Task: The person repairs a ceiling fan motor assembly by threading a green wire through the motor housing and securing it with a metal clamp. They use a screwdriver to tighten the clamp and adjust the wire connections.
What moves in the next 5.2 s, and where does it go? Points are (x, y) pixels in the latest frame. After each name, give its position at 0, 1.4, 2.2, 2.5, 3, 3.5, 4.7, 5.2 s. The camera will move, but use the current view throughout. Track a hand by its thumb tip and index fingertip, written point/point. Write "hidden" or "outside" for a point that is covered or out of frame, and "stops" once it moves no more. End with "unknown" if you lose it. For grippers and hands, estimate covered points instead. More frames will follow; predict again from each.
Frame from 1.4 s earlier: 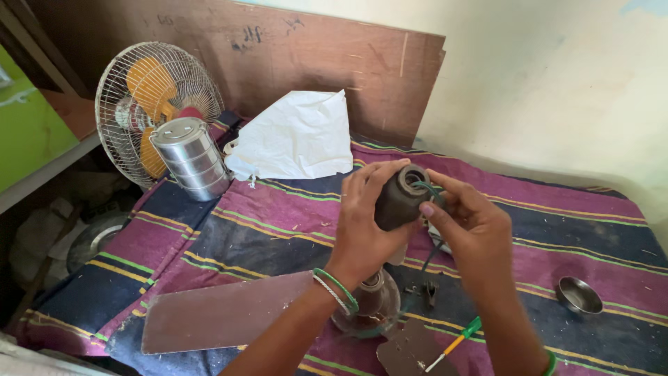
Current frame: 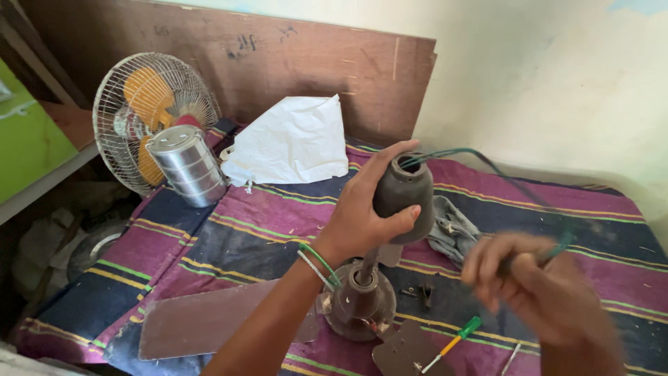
dark bell-shaped fan canopy: (405, 196) (398, 198) (395, 186) (389, 184) (390, 184) (392, 185) (399, 202) (399, 205)
green wire: (501, 175) (492, 143) (486, 115) (488, 99) (481, 107) (475, 109) (470, 113) (455, 135)
left hand: (416, 212)/(411, 143) (392, 158)/(389, 152) (428, 209)/(375, 145) (410, 201)/(381, 149) (413, 203)/(386, 141) (416, 207)/(381, 135) (391, 188)/(380, 169) (370, 174)/(367, 170)
right hand: (524, 250)/(484, 273) (416, 153)/(410, 148) (408, 145)/(404, 146) (413, 142)/(414, 143) (408, 153)/(412, 151) (409, 159)/(414, 160) (400, 169)/(403, 171) (378, 183)/(394, 151)

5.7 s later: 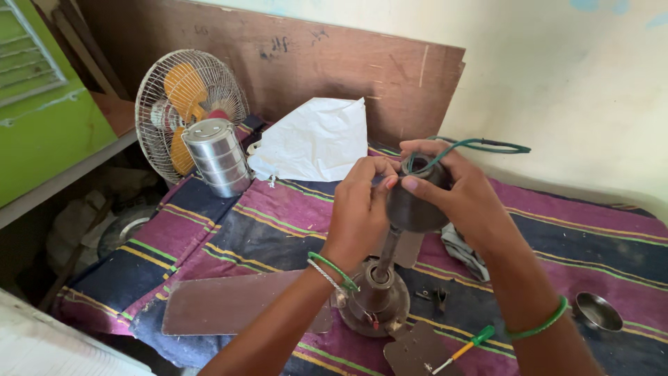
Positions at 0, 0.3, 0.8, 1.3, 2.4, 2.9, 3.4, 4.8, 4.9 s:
dark bell-shaped fan canopy: (417, 201) (416, 211) (412, 191) (398, 173) (410, 157) (401, 156) (398, 163) (381, 160) (395, 155)
green wire: (478, 143) (480, 154) (482, 134) (434, 97) (457, 97) (454, 104) (417, 118) (406, 140) (407, 139)
left hand: (391, 178)/(388, 175) (393, 185)/(389, 180) (391, 152)/(390, 152) (386, 127)/(383, 125) (407, 133)/(393, 110) (384, 118)/(381, 122) (362, 113)/(360, 114) (294, 101)/(298, 110) (298, 100)/(298, 112)
right hand: (408, 183)/(407, 153) (424, 169)/(413, 171) (426, 143)/(423, 144) (444, 139)/(457, 133) (441, 102)/(435, 100) (424, 122)/(418, 110) (423, 128)/(416, 114) (368, 174)/(371, 124) (381, 172)/(389, 121)

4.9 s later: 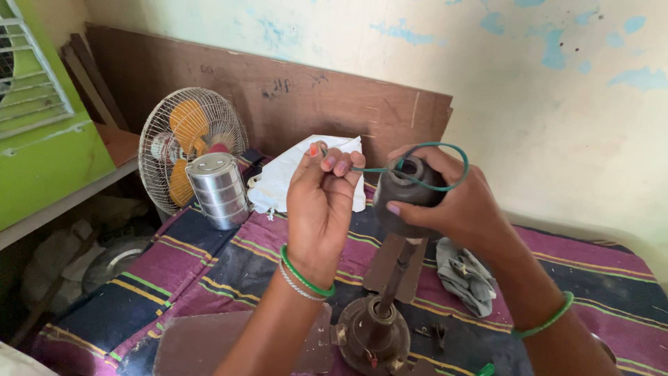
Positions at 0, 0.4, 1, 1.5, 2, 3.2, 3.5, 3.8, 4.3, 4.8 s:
dark bell-shaped fan canopy: (407, 196) (415, 202) (415, 209) (406, 212) (402, 214) (419, 208) (416, 218) (415, 219) (419, 221) (418, 224)
green wire: (420, 183) (423, 185) (447, 145) (437, 144) (436, 150) (442, 159) (438, 154) (439, 154) (437, 159) (431, 171)
left hand: (320, 146)/(321, 157) (327, 151)/(320, 153) (370, 182)/(389, 163) (377, 187)/(387, 177) (375, 184)/(401, 163) (437, 209)/(425, 178) (428, 209)/(422, 179) (424, 209)/(418, 182) (422, 210)/(414, 189) (423, 210)/(412, 190)
right hand: (395, 212)/(401, 166) (401, 219)/(407, 172) (399, 221)/(409, 172) (399, 226)/(414, 162) (419, 198)/(421, 187) (441, 190)/(444, 185) (436, 190)/(438, 183) (434, 198)/(435, 187) (436, 203)/(438, 191) (430, 204)/(435, 199)

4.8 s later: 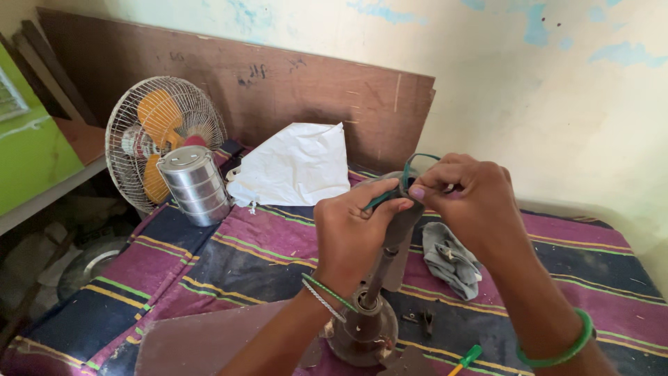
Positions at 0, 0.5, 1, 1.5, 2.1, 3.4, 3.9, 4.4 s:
dark bell-shaped fan canopy: (403, 214) (406, 211) (414, 210) (415, 191) (409, 205) (416, 213) (413, 222) (405, 224)
green wire: (415, 157) (418, 143) (419, 135) (430, 131) (425, 136) (428, 140) (420, 170) (451, 188)
left hand: (408, 199)/(396, 179) (433, 225)/(407, 167) (429, 223)/(410, 173) (434, 208)/(414, 158) (422, 219)/(416, 166) (441, 211)/(425, 170) (441, 223)/(426, 192) (428, 221)/(418, 195)
right hand: (415, 193)/(420, 187) (425, 184)/(432, 177) (441, 173)/(435, 168) (451, 171)/(447, 161) (453, 163)/(455, 164) (435, 195)/(426, 185) (419, 196)/(431, 187) (500, 139)/(501, 159)

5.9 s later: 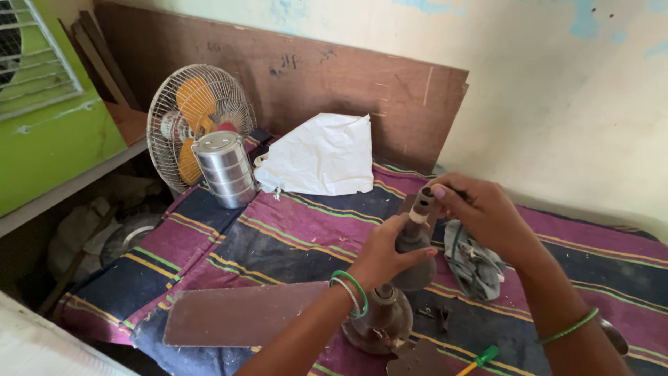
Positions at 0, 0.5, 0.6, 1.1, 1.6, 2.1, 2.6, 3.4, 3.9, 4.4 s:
dark bell-shaped fan canopy: (414, 251) (402, 257) (404, 256) (391, 311) (383, 308) (384, 281) (401, 243) (411, 233) stops
green wire: (455, 190) (450, 185) (451, 197) (454, 209) (433, 187) stops
left hand: (437, 254)/(422, 225) (423, 267)/(404, 224) (424, 265)/(408, 228) (401, 287)/(396, 271) (375, 316)/(373, 278) (379, 295)/(371, 254) (402, 256)/(395, 212) (418, 233)/(416, 198) (419, 234)/(419, 197) (425, 226)/(422, 193)
right hand: (438, 190)/(428, 193) (435, 211)/(434, 190) (431, 219)/(431, 203) (438, 227)/(431, 216) (422, 274)/(416, 265) (386, 295)/(396, 259) (409, 256)/(418, 226) (423, 241)/(429, 207) (423, 242)/(433, 205) (428, 235)/(435, 201)

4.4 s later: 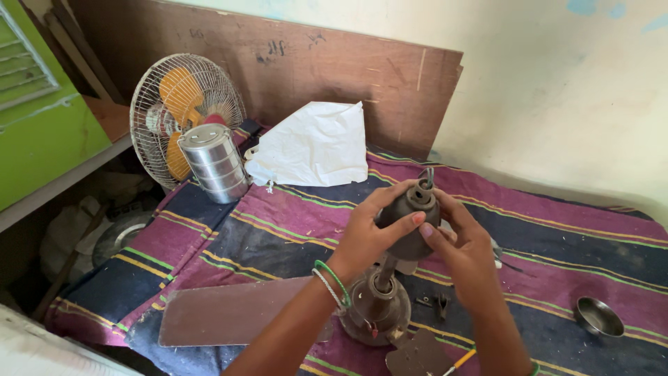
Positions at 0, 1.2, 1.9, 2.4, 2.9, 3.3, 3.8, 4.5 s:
dark bell-shaped fan canopy: (410, 221) (396, 232) (396, 232) (396, 232) (396, 232) (403, 228) (405, 235) (402, 245)
left hand: (420, 217)/(416, 182) (363, 210)/(370, 192) (390, 272)/(391, 259) (389, 273)/(390, 263) (355, 228)/(366, 218) (425, 232)/(409, 180) (428, 241)/(410, 198) (422, 253)/(407, 214)
right hand: (423, 226)/(429, 190) (477, 220)/(466, 205) (426, 241)/(418, 222) (424, 260)/(420, 253) (455, 246)/(440, 242) (428, 227)/(422, 198) (416, 254)/(418, 209) (419, 263)/(414, 224)

